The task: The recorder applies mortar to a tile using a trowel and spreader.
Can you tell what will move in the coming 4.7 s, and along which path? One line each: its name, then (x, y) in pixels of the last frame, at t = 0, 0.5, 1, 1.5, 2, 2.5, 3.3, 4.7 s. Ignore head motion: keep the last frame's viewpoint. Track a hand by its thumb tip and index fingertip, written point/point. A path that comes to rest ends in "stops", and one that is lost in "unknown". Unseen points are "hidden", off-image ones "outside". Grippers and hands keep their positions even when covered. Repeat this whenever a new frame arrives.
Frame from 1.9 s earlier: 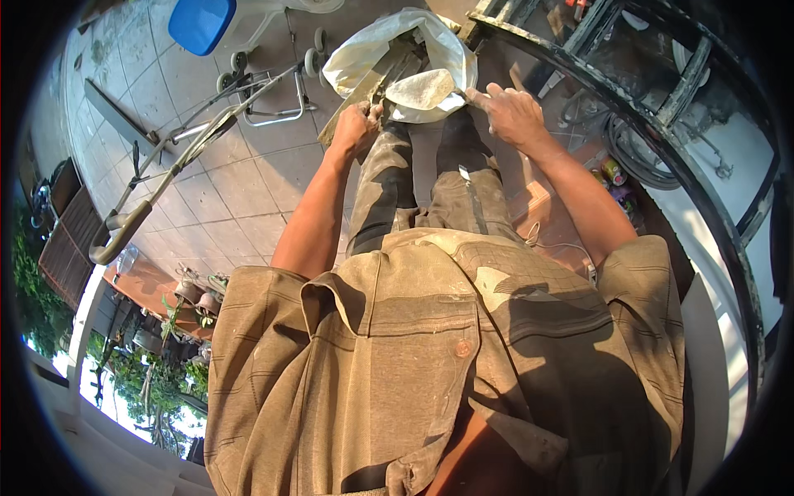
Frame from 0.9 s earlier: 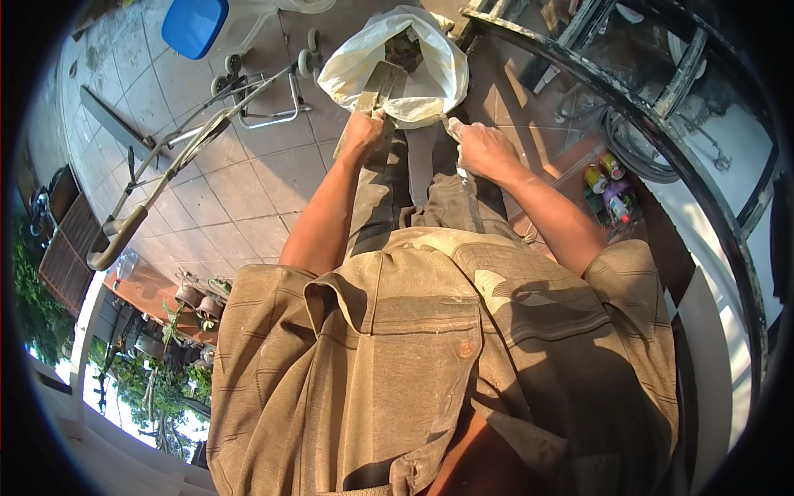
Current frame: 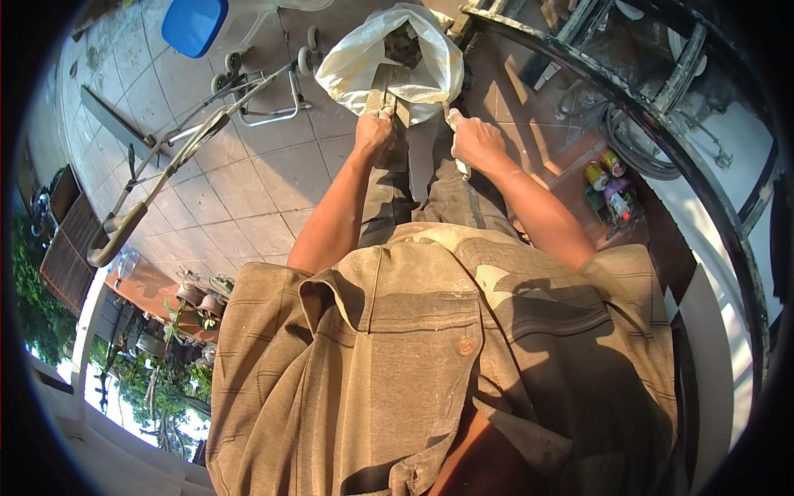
pointed trowel with wooden handle: (433, 98) (434, 86) (449, 107) (441, 143) (444, 119) (449, 98) (436, 95) (477, 89)
rectangular mortar spreader: (390, 109) (393, 110) (389, 104) (388, 87) (404, 97) (406, 82) (397, 91) (410, 76)
left hand: (396, 108)/(396, 124) (392, 109)/(393, 126) (376, 100)/(383, 114) (376, 88)/(382, 107) (394, 85)/(395, 110) (395, 73)/(390, 92) (384, 72)/(381, 86) (392, 68)/(398, 68)
right hand: (467, 134)/(461, 121) (464, 132)/(463, 116) (493, 135)/(490, 116) (487, 172)/(486, 149) (489, 152)/(486, 133) (477, 138)/(486, 129) (473, 129)/(481, 126) (449, 151)/(470, 146)

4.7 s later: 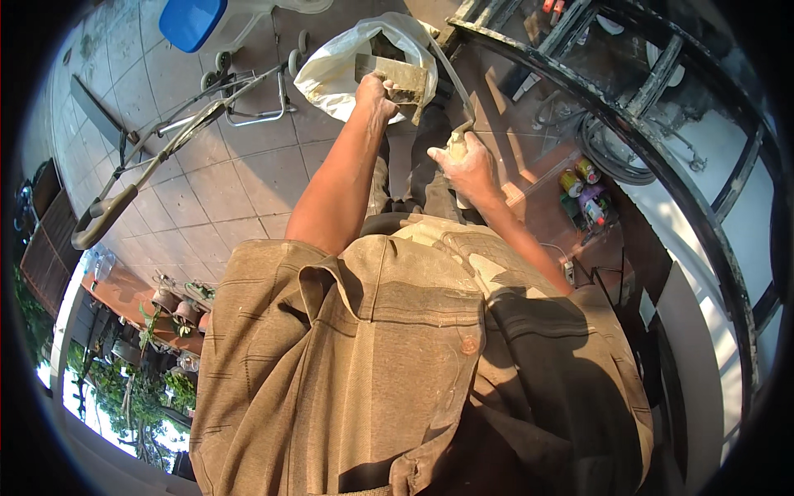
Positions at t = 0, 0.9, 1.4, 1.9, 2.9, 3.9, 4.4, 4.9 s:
pointed trowel with wooden handle: (459, 92) (475, 36) (433, 123) (404, 103) (422, 115) (417, 106) (406, 106) (395, 119)
rectangular mortar spreader: (393, 79) (363, 83) (326, 108) (328, 106) (328, 144) (340, 130) (324, 137) (328, 136)
left hand: (376, 71)/(382, 71) (412, 100)/(395, 83) (387, 100)/(373, 88) (367, 94)/(360, 90) (363, 83)/(352, 99) (364, 100)/(358, 100) (386, 109)/(372, 109) (386, 112)/(374, 112)
right hand: (431, 151)/(451, 146) (439, 88)/(450, 89) (441, 172)/(446, 169) (399, 140)/(405, 143) (452, 151)/(454, 140) (433, 150)/(436, 147) (414, 133)/(417, 130) (414, 131)/(416, 128)

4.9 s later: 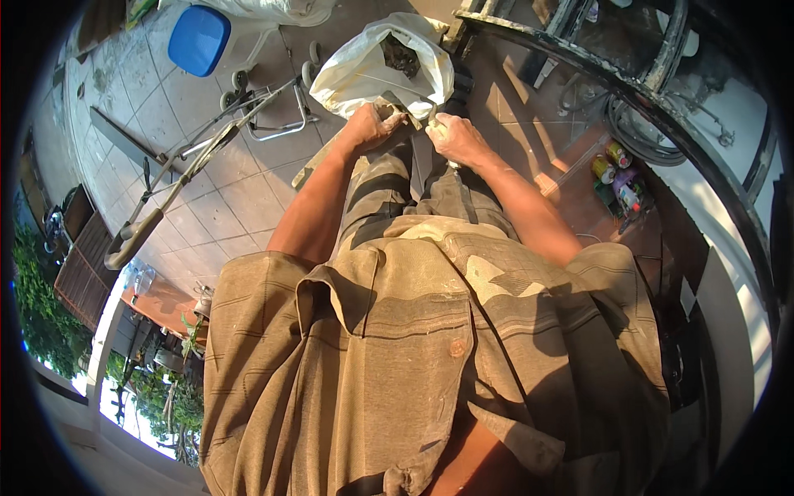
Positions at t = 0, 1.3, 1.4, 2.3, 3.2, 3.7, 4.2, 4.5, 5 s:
pointed trowel with wooden handle: (416, 120) (440, 106) (439, 113) (448, 107) (473, 87) (426, 106) (401, 130) (438, 63) (441, 65)
rectangular mortar spreader: (350, 143) (348, 142) (350, 140) (367, 149) (369, 122) (371, 95) (369, 89) (373, 80) (321, 77)
left hand: (404, 114)/(394, 115) (364, 68)/(364, 82) (360, 66)/(362, 83) (395, 81)/(385, 103) (374, 55)/(373, 74) (375, 57)/(373, 60) (346, 60)/(356, 75) (353, 63)/(358, 83) (296, 71)/(317, 76)
right hand: (434, 130)/(438, 127) (467, 146)/(473, 141) (476, 154)/(481, 147) (484, 137)/(486, 129) (472, 130)/(478, 136) (423, 155)/(430, 162) (441, 147)/(423, 175) (462, 135)/(467, 142) (423, 117)/(430, 119)

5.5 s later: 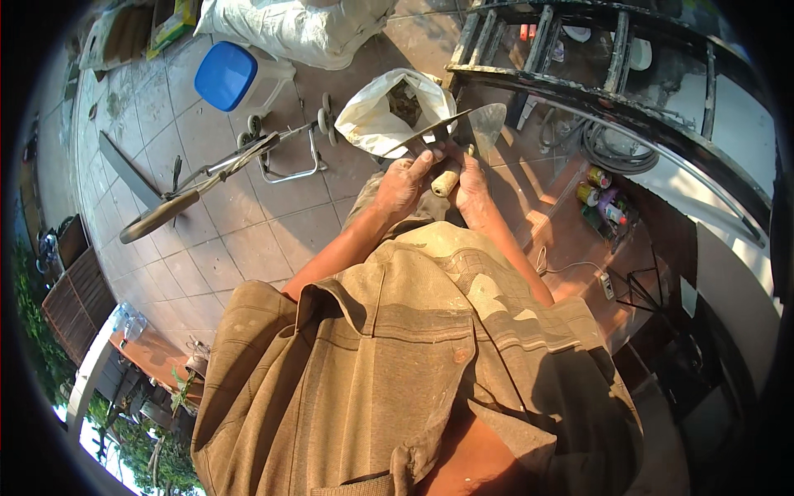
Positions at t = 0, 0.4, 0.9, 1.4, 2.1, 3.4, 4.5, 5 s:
pointed trowel with wooden handle: (485, 129) (498, 58) outside outside outside hidden hidden hidden
rectangular mortar spreader: (428, 134) (448, 92) (352, 26) outside outside hidden hidden hidden
white plastic bag of mortar: (395, 112) (395, 112) (395, 112) (395, 112) (395, 112) (405, 110) (524, 217) (526, 245)
left hand: (429, 152)/(441, 156) (408, 171)/(410, 169) (344, 50)/(355, 57) outside outside (326, 128)/(313, 138) (492, 198)/(492, 193) (470, 225)/(467, 221)
right hand: (455, 142)/(446, 141) (456, 123)/(468, 112) (354, 110)/(358, 62) (436, 224)/(444, 219) (434, 211)/(437, 206) (359, 127)/(361, 124) (525, 230)/(521, 228) (521, 266)/(515, 266)

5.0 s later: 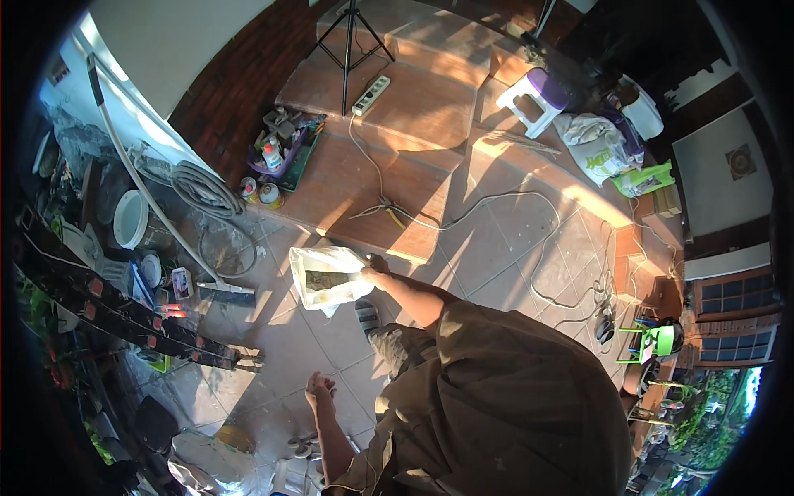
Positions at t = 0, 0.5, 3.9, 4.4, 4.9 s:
left hand: (318, 375)/(319, 371) (360, 444)/(361, 443) (482, 15)/(480, 19) (435, 23)/(430, 30) (492, 41)/(486, 52)
right hand: (360, 261)/(362, 270) (440, 318)/(437, 310) (603, 78)/(603, 80) (577, 77)/(576, 79) (562, 41)/(560, 42)

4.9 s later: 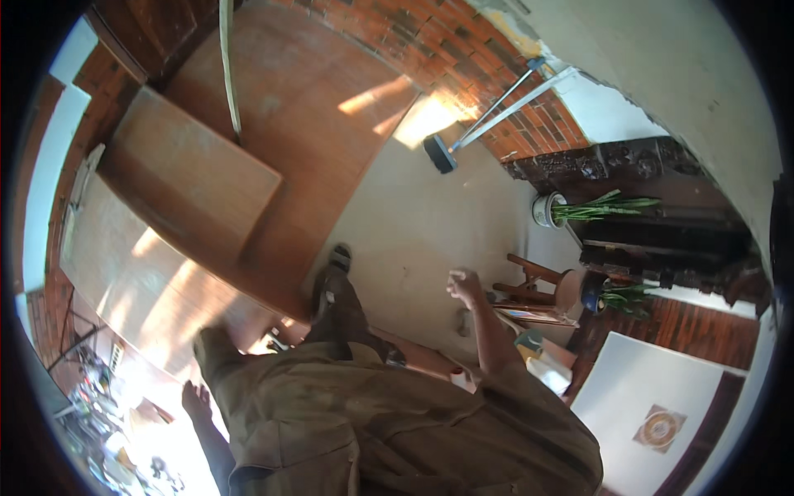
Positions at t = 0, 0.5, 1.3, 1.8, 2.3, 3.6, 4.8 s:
long-handled broom with pole: (494, 114) (494, 114) (495, 112) (494, 128) (476, 150) (156, 208) (84, 208)
left hand: (183, 384)/(186, 382) (237, 380)/(231, 376) (361, 309)/(354, 312) (422, 313)/(420, 313) (404, 325)/(405, 321) (256, 337)/(262, 329) (237, 289)/(241, 283)
right hand: (450, 280)/(449, 273) (510, 182)/(507, 178) (525, 113)/(500, 99) (533, 109)/(522, 105) (538, 151)/(536, 141) (213, 187)/(214, 170) (91, 162)/(90, 154)

